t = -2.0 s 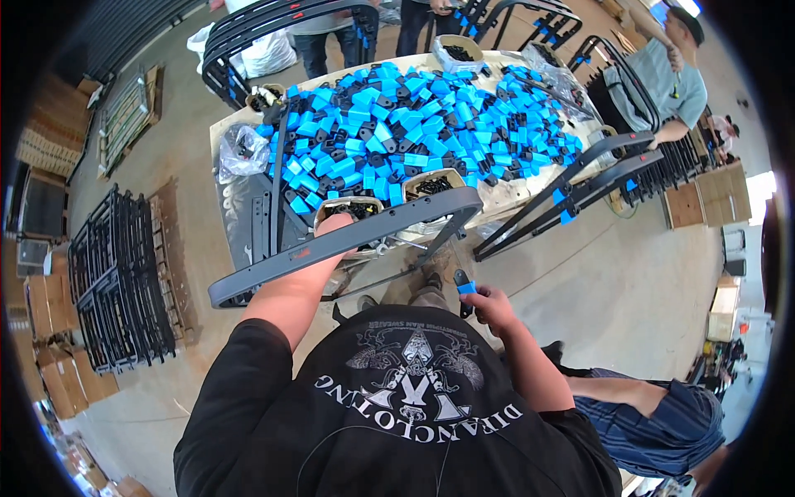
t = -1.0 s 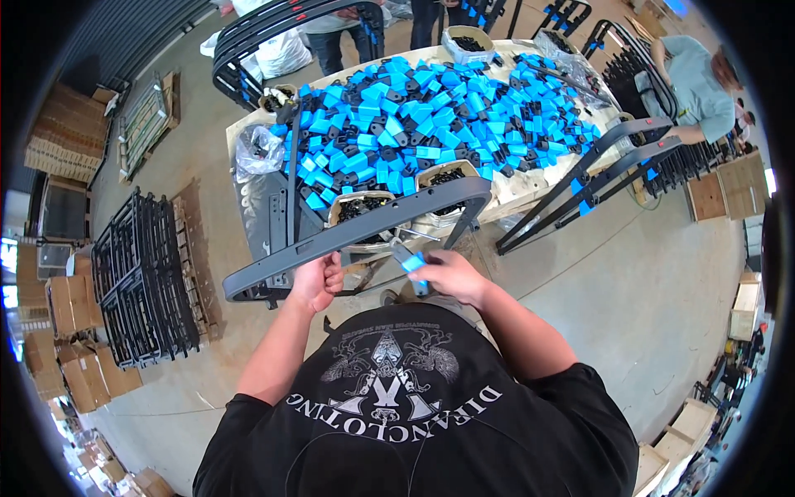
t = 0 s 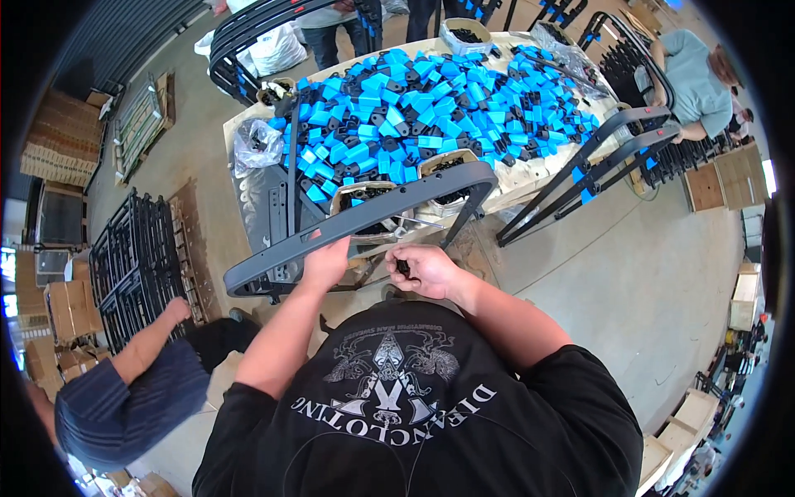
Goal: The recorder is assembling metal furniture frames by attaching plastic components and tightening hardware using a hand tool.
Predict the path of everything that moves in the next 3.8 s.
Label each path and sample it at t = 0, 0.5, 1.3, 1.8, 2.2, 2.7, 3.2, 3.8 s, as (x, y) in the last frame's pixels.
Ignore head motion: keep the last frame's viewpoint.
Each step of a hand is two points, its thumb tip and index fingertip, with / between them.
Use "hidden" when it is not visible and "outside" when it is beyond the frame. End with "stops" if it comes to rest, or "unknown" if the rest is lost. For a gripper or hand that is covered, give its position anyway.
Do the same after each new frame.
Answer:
blue and black plastic latch: hidden hidden (470, 241) (496, 242) (463, 233) (474, 250) (480, 236) (475, 230)
handful of black bolts and nuts: (402, 267) (450, 271) (488, 252) (502, 245) (495, 246) (510, 246) hidden hidden
left hand: (347, 232)/(345, 223) (355, 206)/(351, 203) (482, 256)/(473, 241) (500, 247)/(496, 236) (476, 235)/(465, 228) (472, 241)/(472, 233) (482, 233)/(481, 219) (468, 235)/(468, 228)
right hand: (399, 250)/(391, 259) (457, 265)/(430, 255) (489, 210)/(462, 240) (490, 206)/(483, 236) (486, 231)/(483, 241) (500, 228)/(500, 241) (479, 211)/(476, 221) (472, 207)/(477, 220)

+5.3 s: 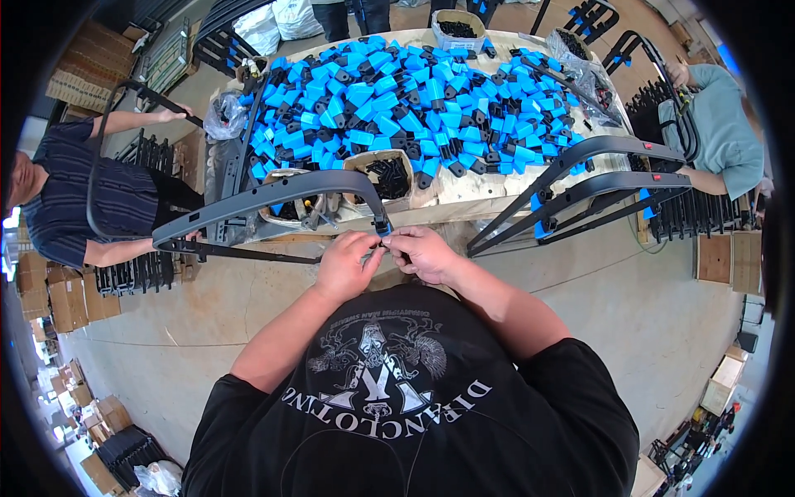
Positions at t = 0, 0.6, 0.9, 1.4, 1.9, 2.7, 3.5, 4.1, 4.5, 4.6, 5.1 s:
blue and black plastic latch: (276, 209) hidden hidden hidden hidden hidden hidden (281, 291) (246, 288) (240, 289) (230, 271)
handful of black bolts and nuts: hidden hidden hidden hidden hidden hidden (426, 279) (309, 290) (230, 296) (225, 294) hidden
left hand: (381, 254)/(377, 243) (368, 223)/(370, 230) (367, 219)/(371, 232) (369, 225)/(370, 230) (362, 230)/(361, 228) (365, 220)/(371, 228) (286, 197)/(284, 191) (269, 288)/(278, 268) (230, 303)/(232, 284) (229, 302)/(230, 288) (206, 276)/(210, 269)
right hand: (387, 240)/(386, 243) (388, 229)/(397, 222) (386, 228)/(396, 222) (386, 229)/(394, 218) (384, 228)/(393, 219) (383, 229)/(391, 219) (423, 256)/(422, 265) (274, 270)/(271, 278) (243, 273)/(226, 277) (237, 272)/(223, 276) (221, 285)/(233, 275)

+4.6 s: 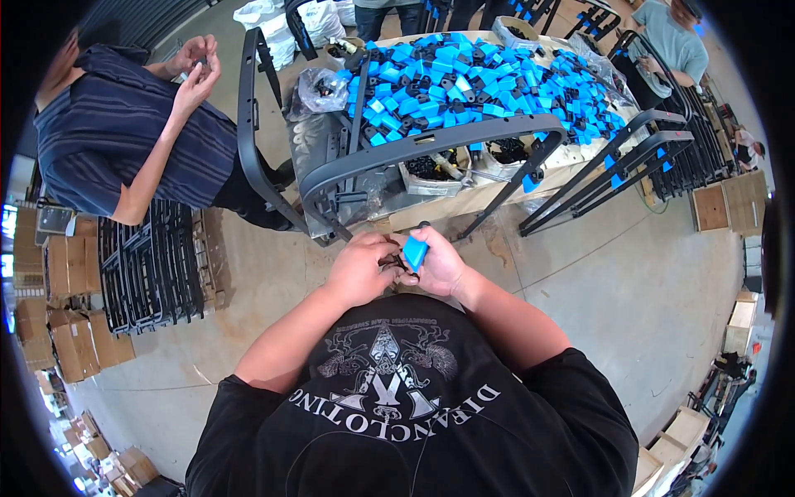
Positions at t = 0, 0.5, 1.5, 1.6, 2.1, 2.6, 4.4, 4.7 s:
blue and black plastic latch: (415, 252) (355, 252) (341, 247) (341, 241) stops
left hand: (396, 273)/(397, 255) (324, 261)/(327, 253) (324, 231)/(331, 237) (326, 240)/(327, 241) (367, 267)/(367, 252) (349, 254)/(343, 242) (330, 239)/(325, 247) (330, 239)/(326, 246)
right hand: (416, 230)/(385, 242) (349, 269)/(356, 258) (337, 257)/(340, 243) (343, 254)/(351, 239) (365, 203)/(343, 228) (351, 246)/(349, 246) (344, 221)/(346, 236) (343, 221)/(345, 231)

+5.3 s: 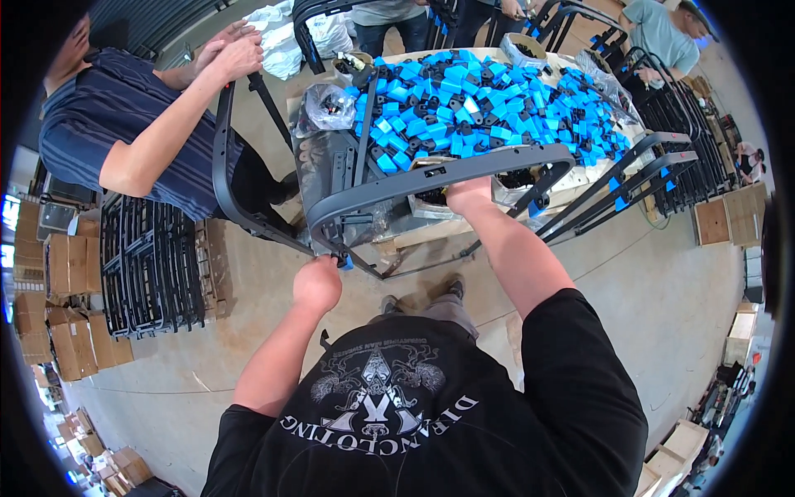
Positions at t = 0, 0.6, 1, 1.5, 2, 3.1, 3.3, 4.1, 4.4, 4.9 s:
yellow and black T-handle hex key: hidden hidden (391, 255) (306, 277) (314, 261) (318, 262) (319, 257) (316, 263) stops
silver ratchet wrench: hidden (467, 205) (453, 235) (427, 260) (430, 280) (430, 292) (424, 290) (361, 301) (357, 300) (353, 304)
left hand: (332, 263)/(328, 268) (355, 272)/(349, 266) (408, 263)/(396, 231) (314, 271)/(309, 268) (318, 257)/(314, 259) (318, 261)/(313, 258) (320, 257)/(316, 252) (328, 251)/(321, 257) (324, 253)/(317, 259) (323, 258)/(316, 263)
right hand: (449, 178)/(452, 172) (473, 215)/(478, 201) (458, 250)/(451, 234) (429, 275)/(421, 262) (430, 295)/(429, 285) (425, 308)/(429, 296) (419, 302)/(423, 293) (352, 276)/(357, 274) (342, 281)/(346, 284) (345, 273)/(348, 277)

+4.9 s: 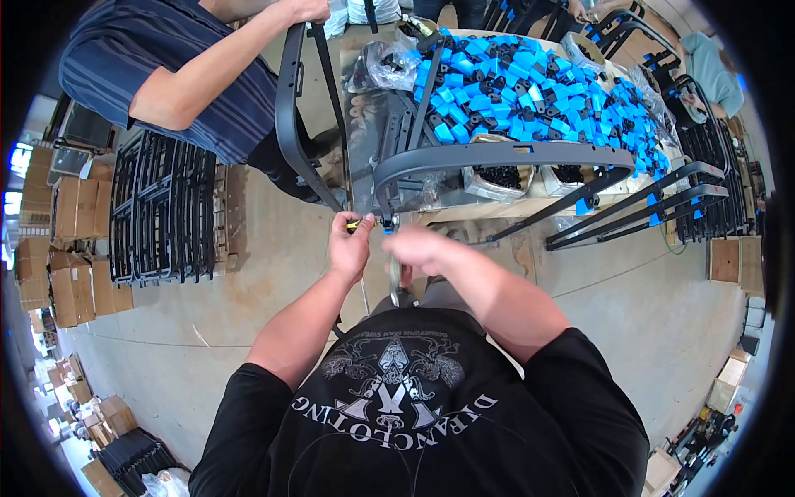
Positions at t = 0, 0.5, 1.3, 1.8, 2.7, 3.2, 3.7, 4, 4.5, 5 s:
silver ratchet wrench: (395, 272) (397, 271) (401, 269) (401, 263) (400, 254) (405, 257) (401, 252) (405, 253) (402, 251) (460, 249)
left hand: (371, 218)/(361, 222) (374, 216)/(365, 221) (369, 215)/(359, 220) (375, 215)/(366, 218) (370, 214)/(360, 217) (370, 217)/(356, 209) (381, 245)/(373, 242) (377, 254)/(372, 259) (378, 235)/(369, 235) (378, 221)/(369, 225)
right hand: (393, 237)/(395, 242) (400, 244)/(407, 243) (387, 248)/(388, 256) (401, 244)/(413, 235) (387, 257)/(399, 252) (388, 268)/(400, 256) (384, 268)/(401, 255) (388, 271)/(398, 259) (381, 266)/(401, 258) (448, 267)/(452, 261)

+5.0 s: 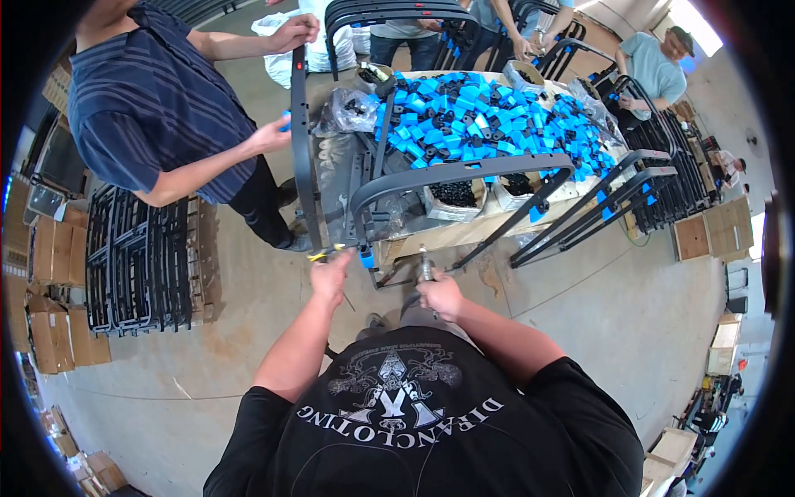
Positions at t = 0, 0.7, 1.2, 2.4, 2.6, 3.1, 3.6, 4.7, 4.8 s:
yellow and black T-handle hex key: (324, 255) (507, 230) (550, 218) (539, 204) (537, 204) (532, 202) (539, 202) (532, 200) (529, 200)
silver ratchet wrench: (426, 268) (490, 241) (497, 230) (514, 226) (524, 215) (521, 240) hidden hidden hidden
left hand: (349, 253)/(341, 258) (492, 248)/(484, 238) (508, 224)/(497, 213) (525, 233)/(513, 231) (535, 213)/(534, 220) (525, 231)/(521, 232) (529, 225)/(525, 233) (530, 223)/(525, 227) (529, 226)/(522, 227)
right hand: (418, 286)/(421, 281) (497, 228)/(482, 225) (548, 220)/(545, 219) (541, 196)/(540, 218) (541, 196)/(535, 210) (538, 195)/(531, 212) (539, 199)/(536, 208) (527, 200)/(528, 205) (526, 204)/(525, 207)

